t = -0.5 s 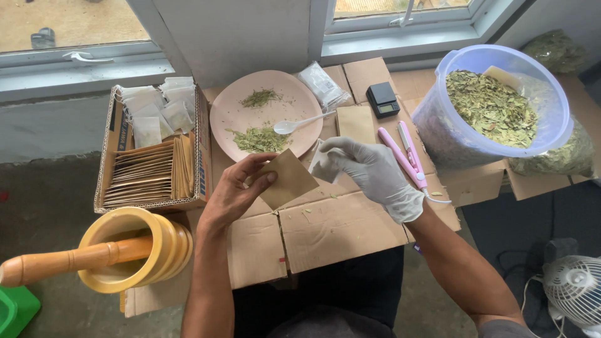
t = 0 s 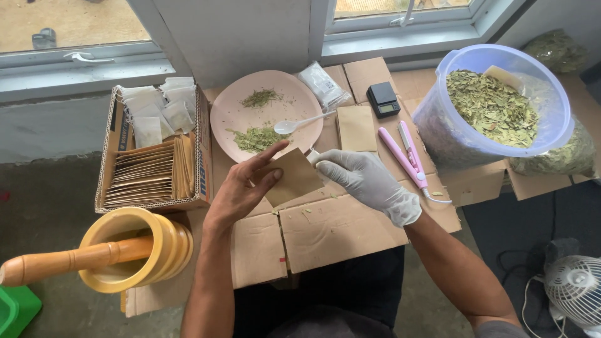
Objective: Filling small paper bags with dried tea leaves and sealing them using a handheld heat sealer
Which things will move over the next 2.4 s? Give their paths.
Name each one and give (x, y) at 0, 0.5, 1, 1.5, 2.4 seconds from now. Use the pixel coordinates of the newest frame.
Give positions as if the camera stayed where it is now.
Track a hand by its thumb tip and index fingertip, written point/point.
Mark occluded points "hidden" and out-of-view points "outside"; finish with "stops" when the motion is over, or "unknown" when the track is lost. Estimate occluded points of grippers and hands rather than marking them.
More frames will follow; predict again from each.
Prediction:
small brown paper bag: (293, 177) (299, 177) (305, 176) (310, 178) (321, 190)
white tea sachet: (316, 161) (322, 186) (329, 189) (332, 187) hidden
left hand: (283, 177)/(284, 146) (315, 187)/(318, 156) (323, 195)/(311, 165) (318, 197)/(314, 170) (331, 212)/(332, 166)
right hand: (318, 166)/(310, 164) (310, 171)/(315, 169) (307, 172)/(321, 176) (320, 170)/(321, 167) (335, 190)/(318, 180)

